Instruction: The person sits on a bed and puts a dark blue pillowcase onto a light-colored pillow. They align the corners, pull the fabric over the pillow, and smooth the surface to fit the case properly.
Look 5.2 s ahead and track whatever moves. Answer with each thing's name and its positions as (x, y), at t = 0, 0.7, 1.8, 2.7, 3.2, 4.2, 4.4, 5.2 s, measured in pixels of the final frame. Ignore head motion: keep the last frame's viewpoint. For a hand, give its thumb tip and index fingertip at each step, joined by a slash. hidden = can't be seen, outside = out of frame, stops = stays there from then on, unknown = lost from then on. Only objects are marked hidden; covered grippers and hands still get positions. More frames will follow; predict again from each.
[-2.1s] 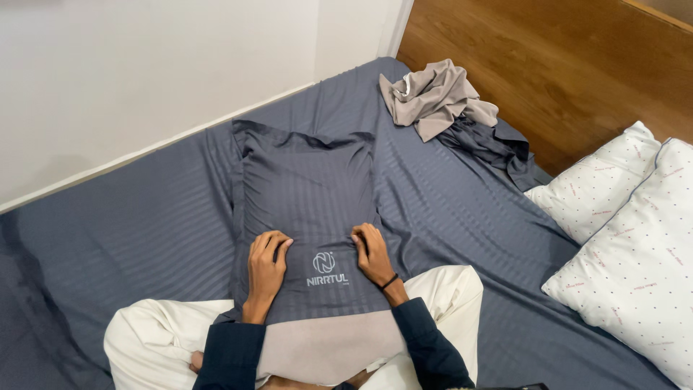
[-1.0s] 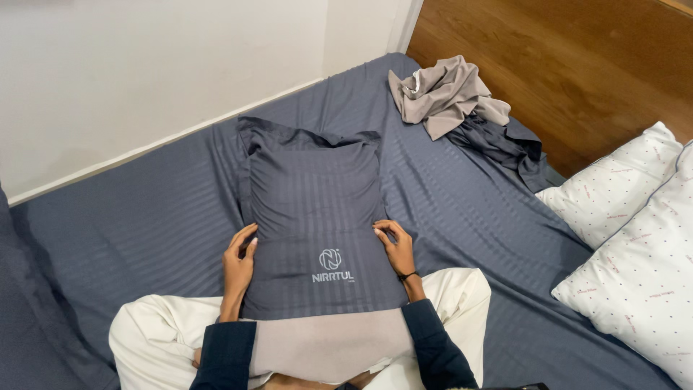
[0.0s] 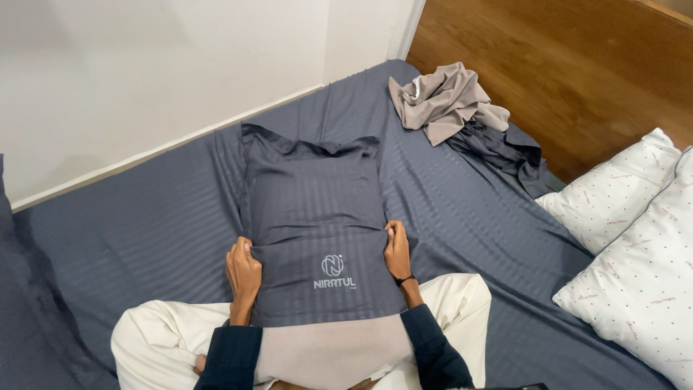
dark blue pillowcase with logo: (319, 230) (318, 232) (318, 233) (319, 234) (317, 239) (321, 289) (320, 292) (320, 295)
left hand: (246, 245)/(251, 247) (257, 244)/(255, 245) (262, 244)/(262, 256) (258, 245)/(256, 247) (248, 245)/(242, 247) (304, 240)/(304, 239) (305, 240)/(305, 238) (278, 243)/(272, 242)
right hand: (393, 226)/(389, 226) (387, 241)/(386, 238) (393, 236)/(390, 241) (384, 231)/(384, 238) (384, 229)/(388, 236) (329, 244)/(328, 232) (333, 240)/(337, 237) (356, 239)/(358, 237)

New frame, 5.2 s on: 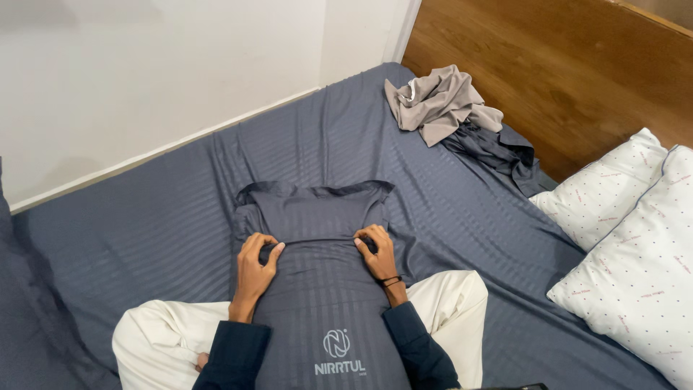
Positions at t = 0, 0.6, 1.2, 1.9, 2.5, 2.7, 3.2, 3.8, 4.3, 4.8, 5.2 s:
left hand: (280, 245)/(274, 244) (245, 242)/(247, 244) (242, 259)/(250, 239) (252, 260)/(249, 255) (254, 265)/(249, 262) (255, 264)/(247, 267) (257, 253)/(257, 254) (257, 247)/(250, 232) (265, 248)/(264, 245) (257, 247)/(257, 251) (252, 261)/(258, 238)
right hand: (357, 241)/(359, 238) (376, 236)/(376, 234) (384, 242)/(378, 231) (383, 240)/(386, 239) (384, 238)/(392, 245) (387, 239)/(393, 245) (374, 240)/(376, 240) (373, 235)/(368, 229) (365, 238)/(367, 237) (373, 234)/(372, 236) (384, 244)/(377, 229)

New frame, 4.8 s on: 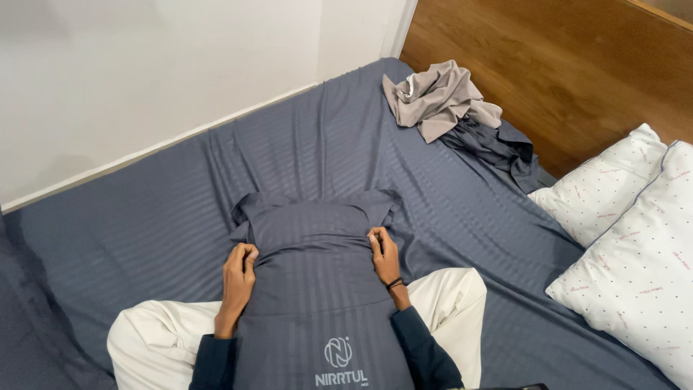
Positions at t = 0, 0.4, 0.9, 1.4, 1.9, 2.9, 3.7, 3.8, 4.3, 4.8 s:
dark blue pillowcase with logo: (321, 301) (320, 300) (319, 300) (320, 302) (320, 303) (307, 200) (316, 177) (319, 164) (319, 152) (318, 152)
beige pillow: hidden hidden hidden hidden hidden (310, 307) (321, 262) (323, 247) (320, 246) (329, 243)
left hand: (254, 249)/(254, 252) (249, 263)/(255, 240) (252, 274)/(249, 257) (246, 267)/(245, 255) (256, 262)/(245, 256) (240, 251)/(229, 244) (276, 225)/(261, 209) (276, 213)/(264, 200) (250, 243)/(246, 241) (250, 241)/(246, 237)
right hand: (372, 234)/(371, 236) (383, 244)/(376, 229) (378, 241)/(380, 243) (379, 245)/(379, 245) (379, 263)/(378, 249) (342, 258)/(356, 229) (370, 246)/(395, 210) (374, 230)/(400, 198) (362, 252)/(378, 223) (285, 273)/(271, 238)

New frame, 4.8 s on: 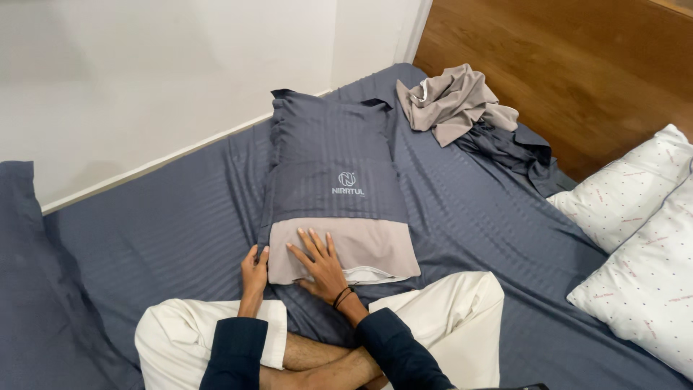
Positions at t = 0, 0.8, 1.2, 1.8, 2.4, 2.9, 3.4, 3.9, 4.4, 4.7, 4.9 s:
dark blue pillowcase with logo: (334, 158) (329, 162) (331, 161) (334, 168) (333, 168) (333, 168) (342, 167) (341, 175) (345, 172) stops
beige pillow: (344, 249) (349, 252) (351, 252) (354, 254) (358, 252) (347, 256) (340, 256) (332, 265) (336, 261) (330, 258) (330, 254)
left hand: (266, 246)/(262, 242) (263, 274)/(257, 258) (290, 235)/(291, 218) (291, 251)/(291, 245) (316, 244)/(318, 239) (323, 240)/(324, 226) (411, 210)/(414, 207) (411, 237)/(410, 233) (404, 271)/(419, 253) (400, 257)/(405, 249) (402, 249)/(404, 240)
right hand: (301, 278)/(288, 243) (312, 277)/(297, 244) (305, 287)/(293, 246) (307, 291)/(295, 250) (306, 285)/(311, 245) (413, 240)/(414, 239) (416, 238)/(401, 233) (409, 242)/(398, 234) (408, 242)/(401, 234) (401, 240)/(413, 231) (399, 234)/(395, 233)

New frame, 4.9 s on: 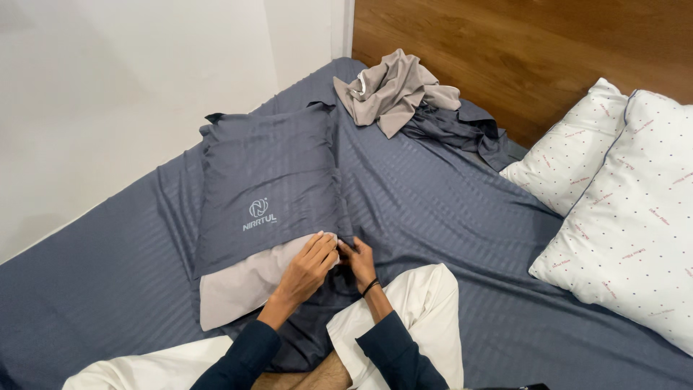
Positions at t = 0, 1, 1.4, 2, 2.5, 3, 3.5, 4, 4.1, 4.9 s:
beige pillow: (265, 278) (276, 276) (299, 272) (291, 280) (291, 285) (293, 284) (288, 288) (284, 291) (281, 292) (302, 278)
left hand: (333, 261)/(335, 251) (333, 266)/(339, 248) (287, 255)/(284, 239) (226, 264)/(225, 251) (229, 277)/(226, 266) (281, 251)/(287, 235) (265, 265)/(270, 247) (239, 281)/(239, 265) (224, 284)/(220, 269) (229, 279)/(236, 269)
right hand: (343, 241)/(339, 240) (374, 241)/(388, 225) (348, 242)/(346, 229) (350, 243)/(351, 240) (348, 252)/(347, 244) (332, 260)/(331, 255) (330, 262)/(329, 258) (327, 262)/(326, 256) (327, 262)/(326, 256) (246, 314)/(225, 294)

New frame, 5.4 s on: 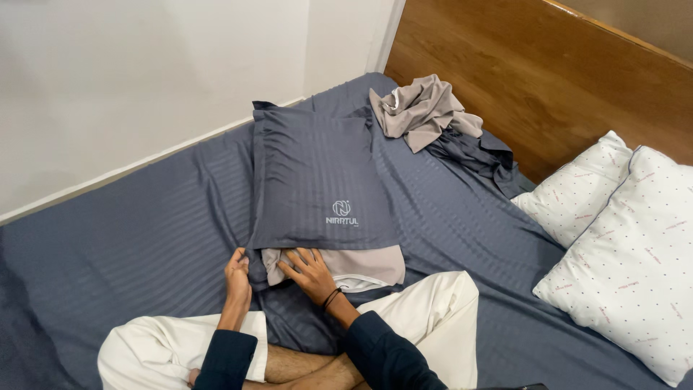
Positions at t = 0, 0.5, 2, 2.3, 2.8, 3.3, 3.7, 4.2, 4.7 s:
dark blue pillowcase with logo: (322, 181) (318, 184) (324, 186) (328, 186) (334, 188) (328, 186) (328, 186) (326, 190) (325, 191)
beige pillow: (340, 268) (336, 272) (349, 273) (327, 277) (338, 277) (316, 276) (319, 272) (312, 284) (304, 284)
left hand: (247, 261)/(253, 256) (235, 273)/(227, 264) (276, 274)/(280, 263) (304, 258)/(313, 236) (326, 264)/(333, 255) (374, 243)/(383, 224) (395, 232)/(399, 226) (399, 256)/(402, 254) (363, 270)/(373, 249)
right hand: (292, 271)/(282, 261) (292, 296)/(273, 277) (305, 307)/(291, 272) (337, 304)/(329, 265) (348, 288)/(345, 263) (396, 250)/(386, 256) (403, 251)/(393, 242) (392, 254)/(383, 251) (393, 257)/(387, 253)

